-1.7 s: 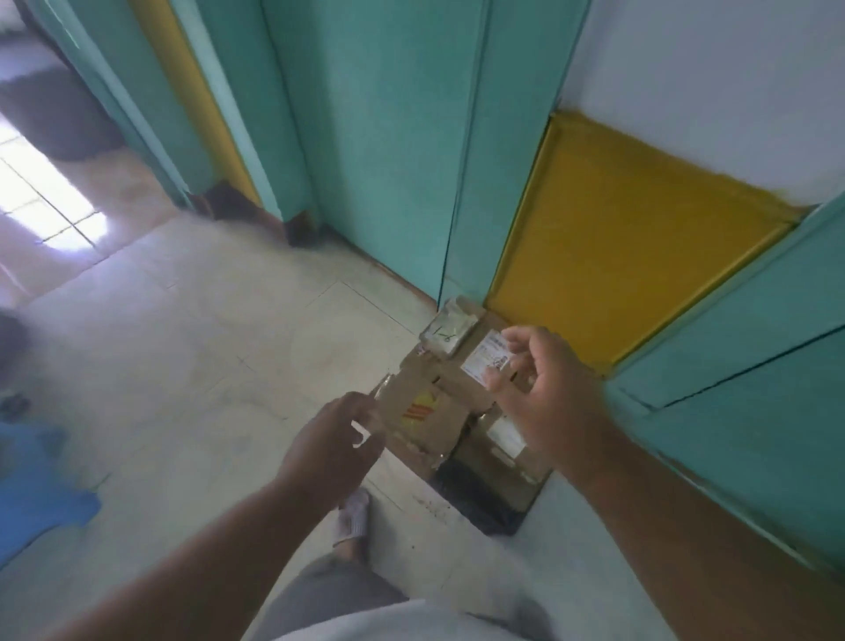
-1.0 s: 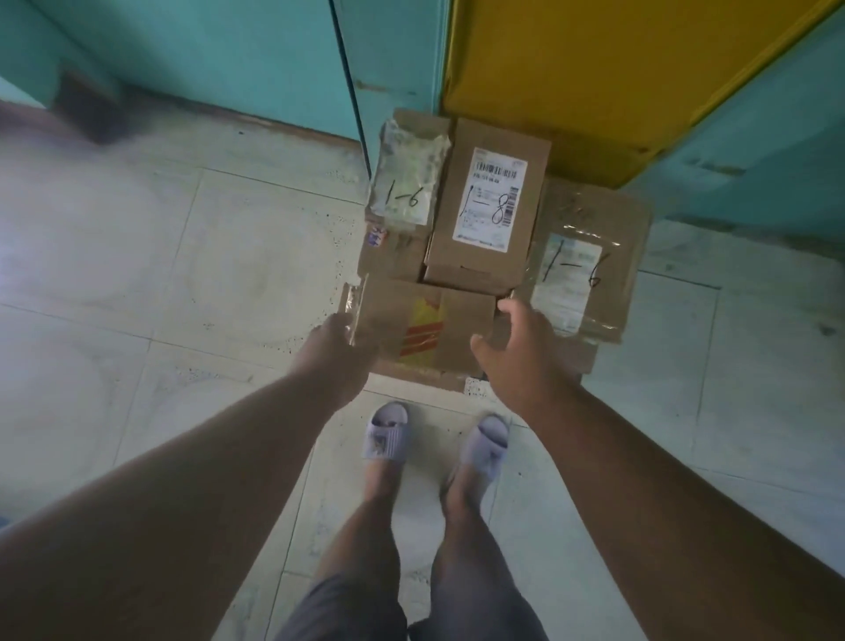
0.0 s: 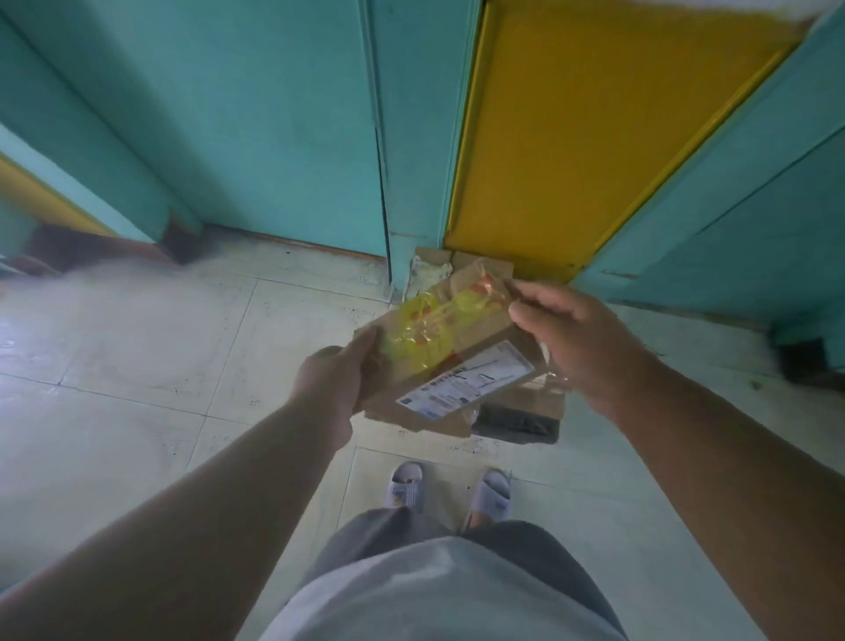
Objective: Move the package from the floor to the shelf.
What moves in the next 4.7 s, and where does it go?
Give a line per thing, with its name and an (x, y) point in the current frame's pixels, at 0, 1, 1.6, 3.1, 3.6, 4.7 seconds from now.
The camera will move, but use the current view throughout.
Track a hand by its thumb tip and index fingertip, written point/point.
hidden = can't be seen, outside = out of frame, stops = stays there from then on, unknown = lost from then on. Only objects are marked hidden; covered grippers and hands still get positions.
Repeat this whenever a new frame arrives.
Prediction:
cardboard box with yellow-red tape, marked 1-7: (446, 346) (772, 309) hidden hidden hidden outside
left hand: (376, 323)/(376, 354) (604, 312)/(612, 274) outside unknown
right hand: (505, 306)/(496, 288) outside outside unknown

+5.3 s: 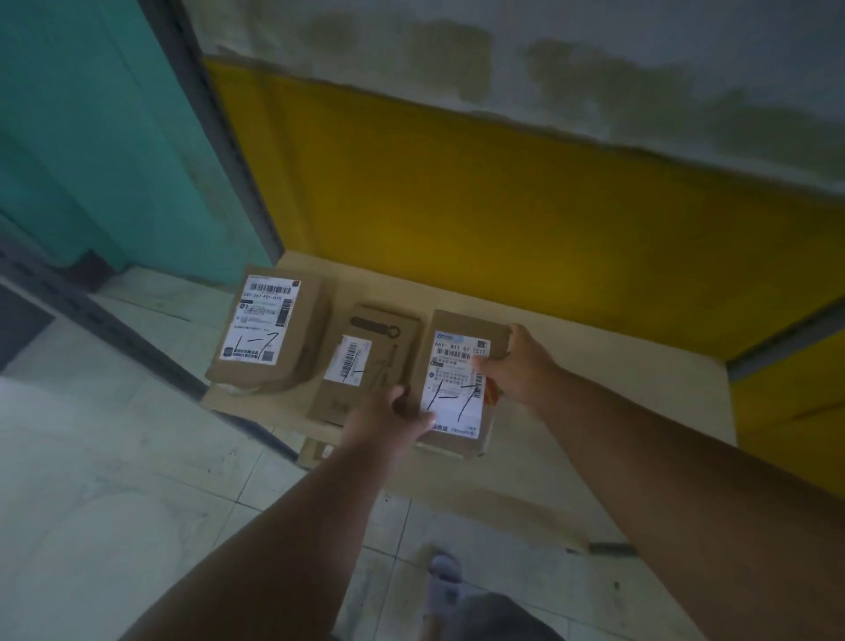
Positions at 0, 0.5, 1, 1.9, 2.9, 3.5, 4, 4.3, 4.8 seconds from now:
cardboard box with yellow-red tape, marked 1-7: (458, 383) (451, 384) (481, 381) stops
left hand: (434, 415)/(411, 392) (410, 459)/(386, 414) outside outside outside outside outside outside outside
right hand: (468, 364)/(491, 341) (450, 396)/(474, 351) outside outside outside outside outside outside outside

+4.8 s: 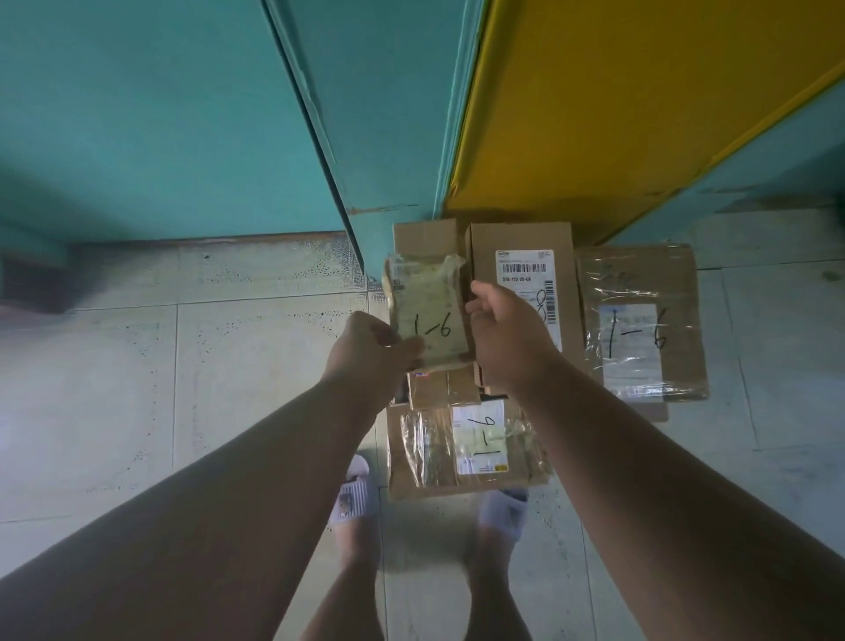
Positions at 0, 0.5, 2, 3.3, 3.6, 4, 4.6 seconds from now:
small pale tape-wrapped parcel marked 1-6: (429, 312) (424, 312) (621, 444) hidden hidden hidden hidden
left hand: (421, 338)/(394, 331) (422, 354)/(422, 332) (547, 631)/(587, 492) unknown
right hand: (480, 304)/(472, 279) (512, 348)/(568, 303) unknown

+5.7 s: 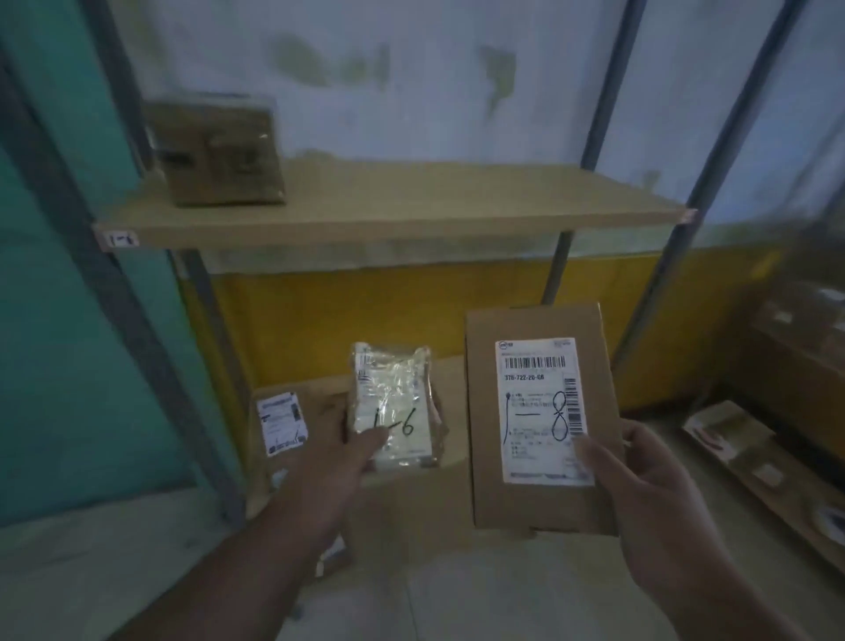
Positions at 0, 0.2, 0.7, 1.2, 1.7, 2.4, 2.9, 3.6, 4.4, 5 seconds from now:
small pale tape-wrapped parcel marked 1-6: (393, 406) (395, 320) (364, 104) (385, 148) (357, 143) (297, 148) hidden hidden hidden hidden
flat cardboard box marked 1-8: (543, 416) (548, 306) (504, 145) (498, 108) (457, 127) (168, 317) outside (395, 581) (371, 516) (353, 553)
left hand: (388, 426)/(380, 407) (387, 332)/(343, 296) (388, 146)/(359, 100) (407, 150)/(374, 121) (352, 146)/(327, 120) (60, 456)/(50, 398) outside (374, 616)/(355, 619) (360, 582)/(340, 582) outside
right hand: (580, 438)/(580, 427) (589, 325)/(586, 314) (542, 154)/(534, 147) (534, 111)/(527, 107) (494, 128)/(489, 122) (227, 341)/(233, 314) (224, 629)/(221, 610) (416, 573)/(415, 570) (381, 518)/(394, 516) (344, 635)/(341, 610)

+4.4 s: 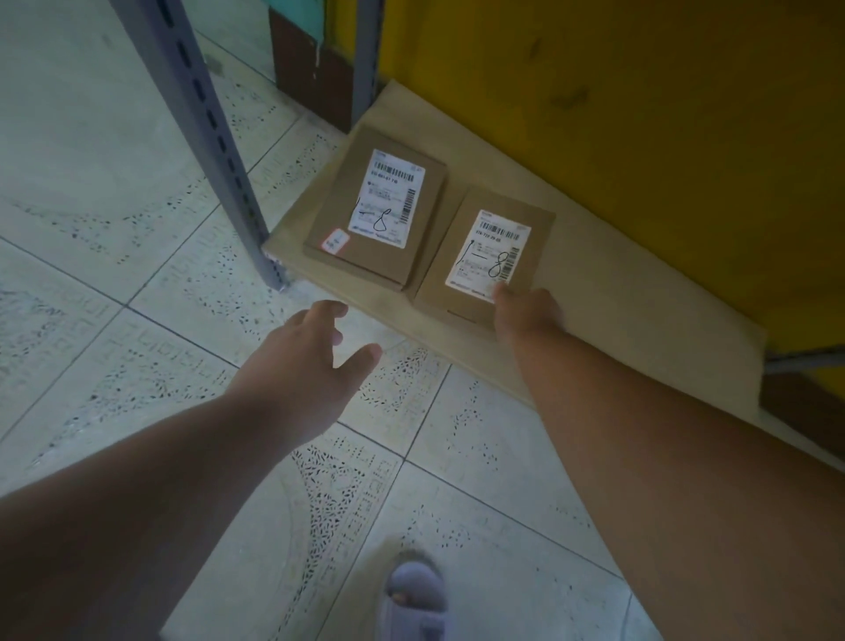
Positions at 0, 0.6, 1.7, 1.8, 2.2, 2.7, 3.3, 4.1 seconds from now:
flat cardboard box marked 1-8: (486, 258) (429, 199) hidden hidden hidden hidden hidden hidden
left hand: (377, 343)/(344, 303) outside unknown
right hand: (500, 280)/(518, 301) outside/(164, 404) unknown

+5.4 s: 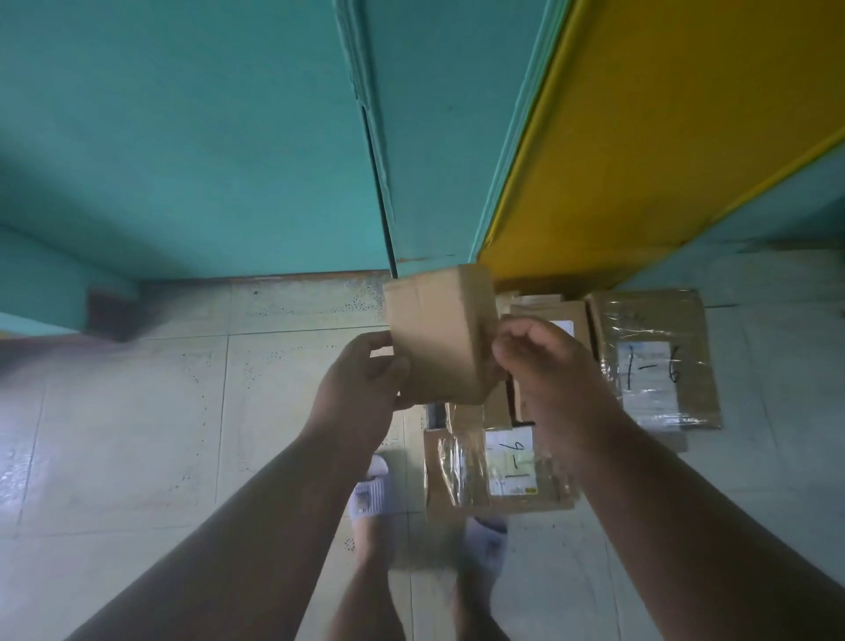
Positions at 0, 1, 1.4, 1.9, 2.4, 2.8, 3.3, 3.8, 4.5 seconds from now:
small cardboard box with white label marked 1-6: (442, 334) (442, 342) (406, 377) (402, 363) (364, 383) (366, 416) (374, 425) (369, 426) (697, 577)
small taped brown box with sticker, marked 1-7: (478, 414) (478, 414) (478, 414) (478, 414) (478, 414) (473, 383) (469, 383) (469, 399) hidden
left hand: (401, 365)/(404, 342) (384, 367)/(389, 351) (353, 384)/(363, 360) (367, 390)/(363, 377) (341, 415)/(334, 381) (344, 442)/(337, 415) (357, 447)/(342, 425) (342, 464)/(329, 426) outside/(635, 615)
right hand: (493, 343)/(484, 333) (429, 349)/(470, 303) (429, 350)/(435, 337) (396, 414)/(415, 389) (434, 400)/(461, 401) (443, 426)/(463, 379) (446, 416)/(491, 364) (434, 472)/(525, 367) unknown

